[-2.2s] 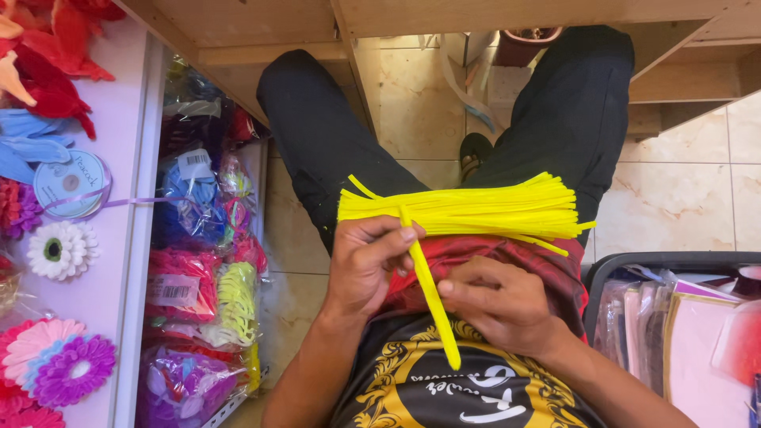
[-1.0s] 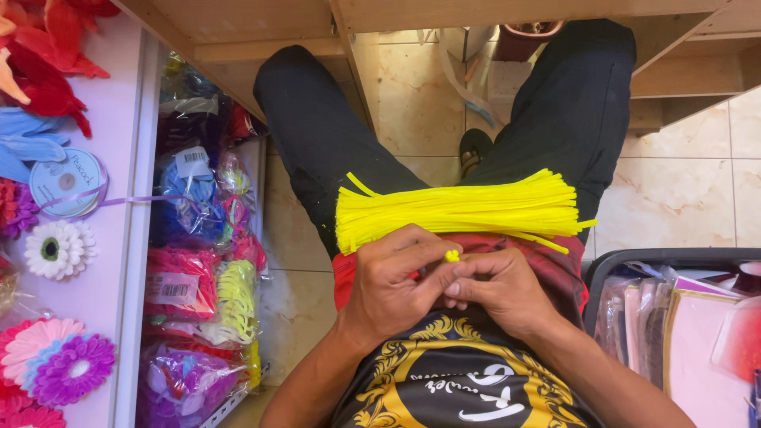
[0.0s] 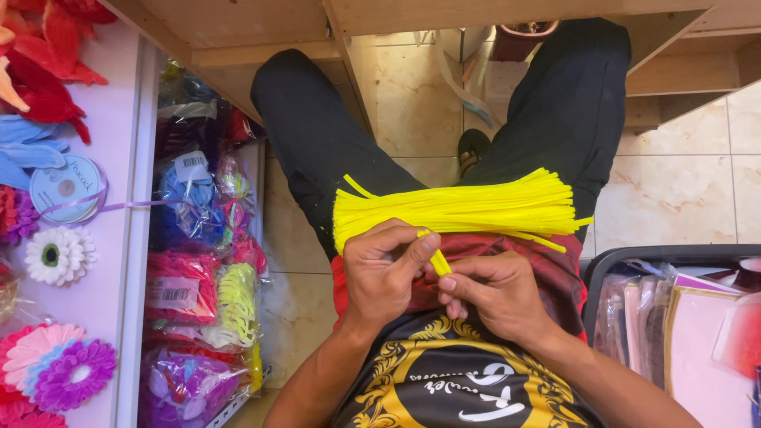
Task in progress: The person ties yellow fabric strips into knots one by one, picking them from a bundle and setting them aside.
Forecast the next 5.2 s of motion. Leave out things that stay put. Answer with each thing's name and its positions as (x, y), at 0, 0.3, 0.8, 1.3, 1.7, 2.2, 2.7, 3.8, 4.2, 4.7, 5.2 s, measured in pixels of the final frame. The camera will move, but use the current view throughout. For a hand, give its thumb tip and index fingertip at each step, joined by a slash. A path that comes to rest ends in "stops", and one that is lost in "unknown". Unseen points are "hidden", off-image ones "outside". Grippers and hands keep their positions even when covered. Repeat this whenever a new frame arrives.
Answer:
yellow pipe cleaner: (436, 258) (434, 258) (440, 250) (456, 253) (452, 257) (444, 250) (445, 262) (455, 256) (449, 260) (454, 258) (446, 253)
left hand: (438, 236)/(437, 247) (431, 231)/(432, 241) (433, 238)/(436, 244) (456, 248)/(456, 252) (458, 252)/(453, 261) (451, 250)/(447, 243) (444, 243)/(450, 253) (457, 273)/(447, 291) (447, 271)/(437, 288) (453, 268)/(446, 289) (456, 270)/(440, 289)
right hand: (439, 282)/(435, 281) (439, 284)/(432, 281) (480, 250)/(482, 226) (483, 237)/(491, 224) (455, 258)/(456, 246) (447, 267)/(450, 254) (449, 267)/(445, 263) (471, 249)/(467, 244) (472, 259)/(453, 264) (460, 265)/(458, 256) (452, 261)/(452, 252)

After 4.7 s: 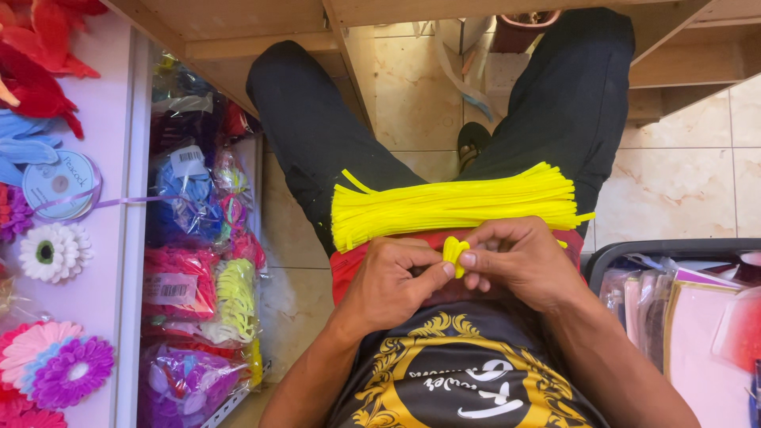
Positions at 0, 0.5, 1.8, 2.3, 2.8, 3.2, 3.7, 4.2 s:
yellow pipe cleaner: (454, 254) (447, 250) (455, 262) (542, 84) hidden hidden hidden hidden
left hand: (453, 265)/(446, 286) (457, 267)/(441, 286) (447, 264)/(432, 281) (439, 239)/(425, 241) (424, 241)/(418, 225) (414, 233)/(420, 226) (394, 231)/(396, 229) (409, 256)/(418, 246)
right hand: (460, 261)/(459, 252) (452, 257)/(453, 248) (459, 263)/(454, 258) (560, 64)/(563, 57) outside (568, 88)/(569, 73) (472, 225)/(471, 232) (529, 263)/(518, 252)

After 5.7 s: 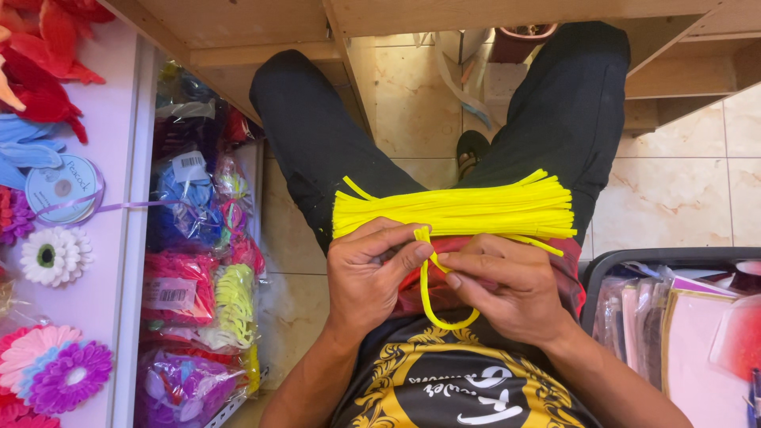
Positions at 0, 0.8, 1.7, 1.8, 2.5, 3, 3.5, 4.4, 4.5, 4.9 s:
yellow pipe cleaner: (435, 303) (417, 264) (408, 270) (410, 273) (435, 281) (446, 263) (443, 256) (428, 251) stops
left hand: (433, 241)/(428, 227) (381, 226)/(384, 224) (366, 213)/(371, 210) (371, 214)/(374, 211) (415, 231)/(412, 224) (439, 255)/(450, 250) (442, 245)/(448, 253) (420, 228)/(427, 235) stops
right hand: (446, 268)/(436, 262) (457, 280)/(432, 307) (450, 307)/(429, 317) (452, 281)/(429, 262) (446, 339)/(442, 312) (432, 287)/(448, 295) (428, 280)/(438, 287) (426, 273)/(422, 283) (423, 277)/(422, 289) (460, 248)/(455, 272)

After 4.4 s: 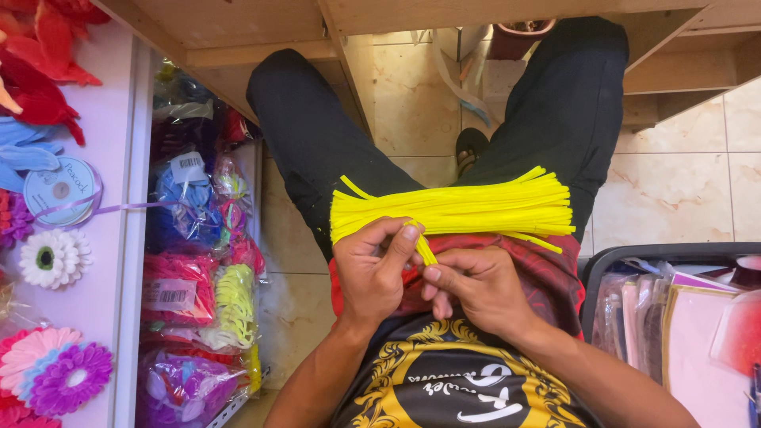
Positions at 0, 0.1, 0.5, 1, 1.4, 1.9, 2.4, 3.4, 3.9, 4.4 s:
yellow pipe cleaner: (424, 250) (423, 250) (428, 251) (448, 250) (444, 254) (437, 248) (435, 268) (437, 250) stops
left hand: (416, 226)/(423, 234) (412, 222)/(419, 230) (412, 226)/(419, 232) (439, 238)/(444, 244) (436, 239)/(443, 242) (434, 235)/(438, 232) (436, 242)/(439, 244) (438, 253)/(439, 237) (433, 263)/(445, 260) (424, 262)/(428, 271)
right hand: (423, 272)/(420, 282) (420, 276)/(419, 288) (456, 246)/(452, 271) (471, 225)/(485, 191) (449, 246)/(454, 230) (436, 254)/(433, 240) (431, 262)/(435, 249) (440, 257)/(440, 252) (445, 261)/(435, 259) (472, 250)/(456, 241)

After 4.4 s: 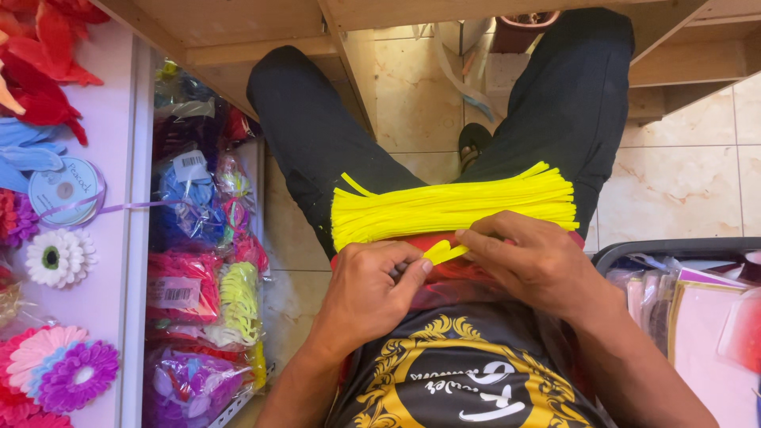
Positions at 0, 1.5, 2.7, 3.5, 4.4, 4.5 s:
yellow pipe cleaner: (442, 252) (443, 243) (446, 270) (445, 264) hidden hidden
left hand: (426, 260)/(430, 270) (440, 253)/(442, 265) (443, 268)/(438, 287) (438, 263)/(427, 287) (419, 248)/(420, 238) (413, 241)/(416, 224)
right hand: (474, 248)/(458, 239) (453, 247)/(449, 240) (456, 271)/(447, 268) (445, 262)/(441, 263) unknown

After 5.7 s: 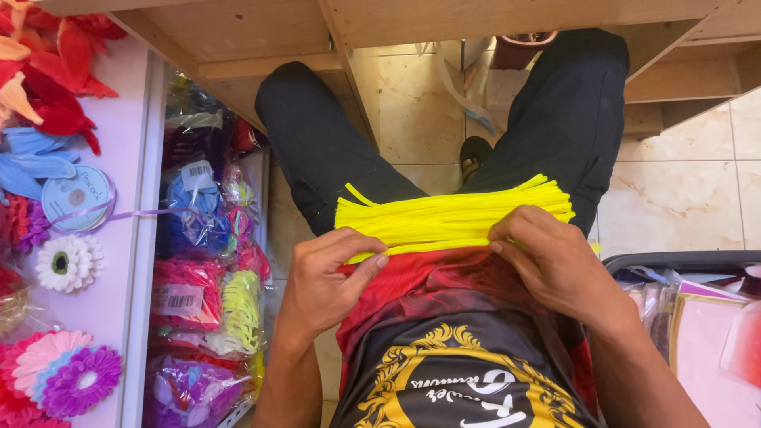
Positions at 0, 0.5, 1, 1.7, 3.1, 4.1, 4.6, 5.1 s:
yellow pipe cleaner: (438, 246) (442, 234) (440, 268) (531, 181) (435, 289) (408, 270) (403, 266) (426, 303)
yellow pipe cleaner: (438, 246) (442, 234) (441, 268) (451, 278) hidden (423, 239) stops
left hand: (387, 257)/(391, 252) (384, 245)/(374, 245) (338, 242)/(323, 242) (349, 231)/(347, 226) (432, 251)/(430, 262) (371, 234)/(379, 232) (363, 227)/(370, 226) (411, 238)/(417, 238)
right hand: (498, 239)/(491, 245) (517, 220)/(517, 223) (480, 255)/(476, 262) (541, 211)/(531, 210) (444, 274)/(435, 259) (451, 304)/(426, 318) (452, 311)/(431, 311) (430, 312)/(418, 307)

